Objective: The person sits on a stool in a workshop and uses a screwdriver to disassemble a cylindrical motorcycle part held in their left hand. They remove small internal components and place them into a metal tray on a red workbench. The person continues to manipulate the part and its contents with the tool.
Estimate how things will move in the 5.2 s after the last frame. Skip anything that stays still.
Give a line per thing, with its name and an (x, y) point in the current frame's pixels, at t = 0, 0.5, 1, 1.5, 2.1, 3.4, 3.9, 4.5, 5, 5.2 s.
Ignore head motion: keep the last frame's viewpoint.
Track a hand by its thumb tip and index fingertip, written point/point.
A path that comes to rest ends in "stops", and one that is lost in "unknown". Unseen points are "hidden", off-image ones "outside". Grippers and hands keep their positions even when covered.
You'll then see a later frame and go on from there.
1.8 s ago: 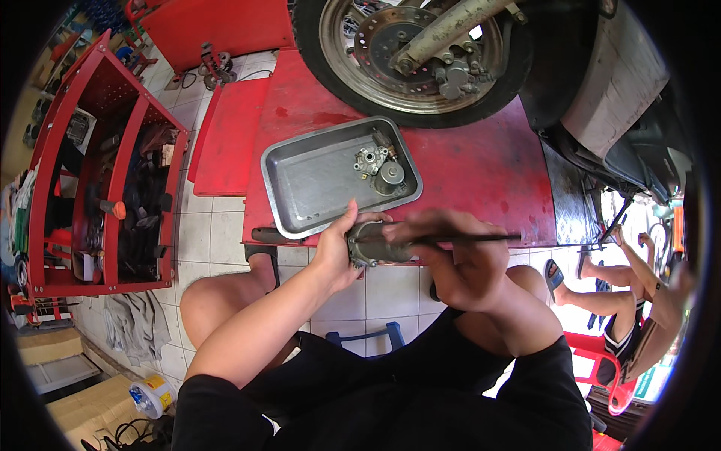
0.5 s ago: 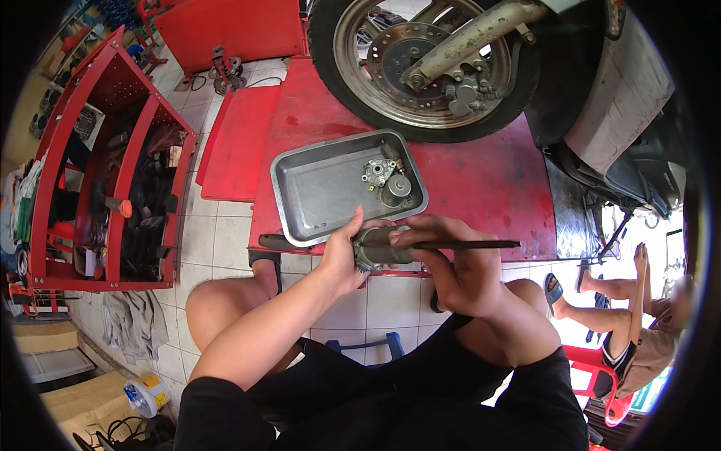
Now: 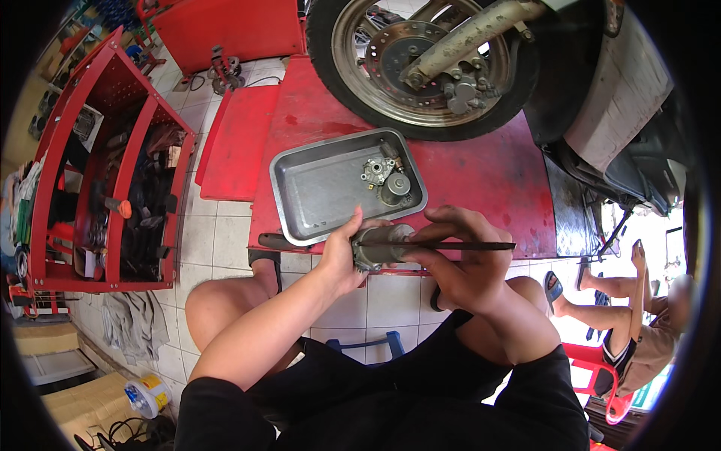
cylindrical metal starter motor: (383, 247) (385, 249) (385, 252) (382, 251) (384, 252) (387, 250) (389, 249) (358, 223) (257, 157) (243, 152)
long dark screwdriver: (445, 246) (447, 235) (440, 235) (441, 263) (442, 273) (445, 267) (451, 259) (428, 265) (370, 186) (334, 213)
left hand: (353, 205)/(391, 222) (354, 206)/(390, 224) (356, 209)/(390, 227) (357, 210)/(389, 227) (350, 208)/(390, 229) (351, 206)/(392, 227) (350, 203)/(390, 227) (317, 184)/(356, 203) (223, 150)/(264, 140) (209, 148)/(250, 130)
right hand: (427, 247)/(432, 201) (421, 248)/(434, 193) (416, 250)/(413, 213) (413, 268)/(409, 258) (406, 273)/(411, 266) (422, 275)/(414, 244) (445, 266)/(434, 264) (404, 272)/(397, 260) (370, 191)/(367, 186) (339, 222)/(339, 216)

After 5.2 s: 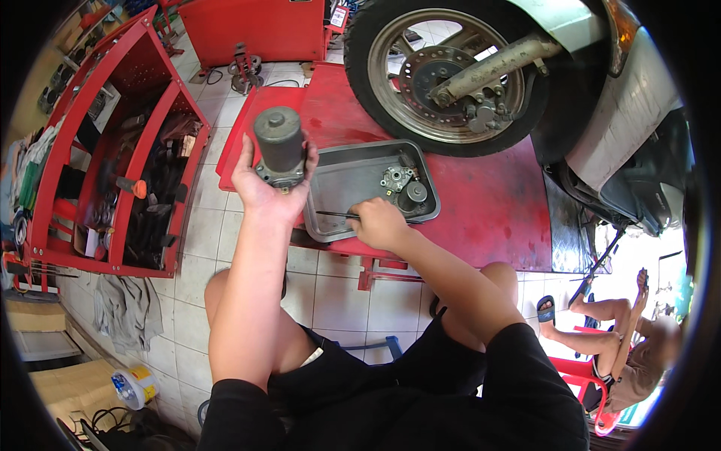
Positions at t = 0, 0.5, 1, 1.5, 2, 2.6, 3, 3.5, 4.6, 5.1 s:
cylindrical metal starter motor: (279, 144) (279, 148) (328, 180) (373, 215) (399, 242) (413, 241) (412, 239) (403, 245) (392, 279) (393, 276)
long dark screwdriver: (351, 215) (380, 199) (369, 208) (398, 192) (452, 207) (445, 212) (441, 215) (440, 217) (427, 256) (428, 259)
left hand: (246, 136)/(289, 125) (256, 135)/(290, 120) (299, 139)/(350, 148) (338, 150)/(394, 183) (369, 172)/(410, 210) (392, 187)/(411, 210) (386, 192)/(409, 208) (366, 187)/(404, 212) (388, 207)/(433, 262) (388, 206)/(433, 262)
right hand: (356, 224)/(356, 218) (387, 215)/(391, 204) (377, 216)/(374, 211) (395, 204)/(397, 194) (429, 212)/(424, 207) (419, 222)/(419, 216) (415, 219)/(411, 221) (416, 216)/(413, 228) (438, 272)/(432, 257) (441, 276)/(432, 257)

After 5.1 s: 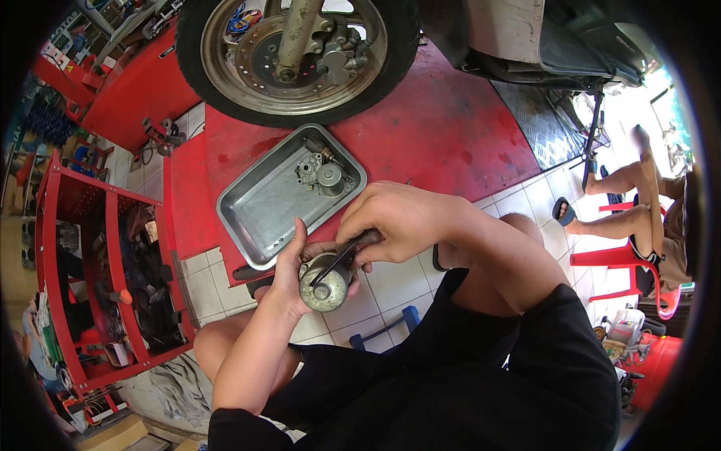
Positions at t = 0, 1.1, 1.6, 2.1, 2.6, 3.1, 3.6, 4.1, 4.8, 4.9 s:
long dark screwdriver: (342, 255) (344, 264) (346, 266) (352, 203) (388, 200) (326, 239) (307, 229) (312, 242) (303, 233) (301, 235)
left hand: (291, 215)/(361, 249) (292, 221)/(362, 252) (294, 223)/(359, 249) (281, 221)/(348, 250) (274, 223)/(341, 245) (282, 229)/(333, 238) (279, 231)/(331, 241) (288, 235)/(331, 239) stops
right hand: (367, 265)/(347, 251) (368, 274)/(346, 261) (367, 277)/(348, 261) (360, 216)/(353, 203) (369, 230)/(360, 223) (336, 262)/(330, 234) (329, 255)/(313, 228) (333, 269)/(330, 236) (331, 250)/(319, 221) (330, 253)/(319, 224)

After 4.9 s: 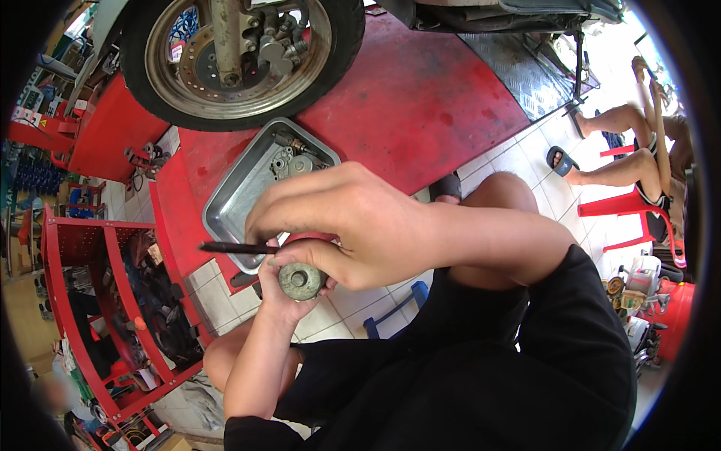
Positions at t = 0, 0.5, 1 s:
long dark screwdriver: (250, 248) (269, 238) (273, 235)

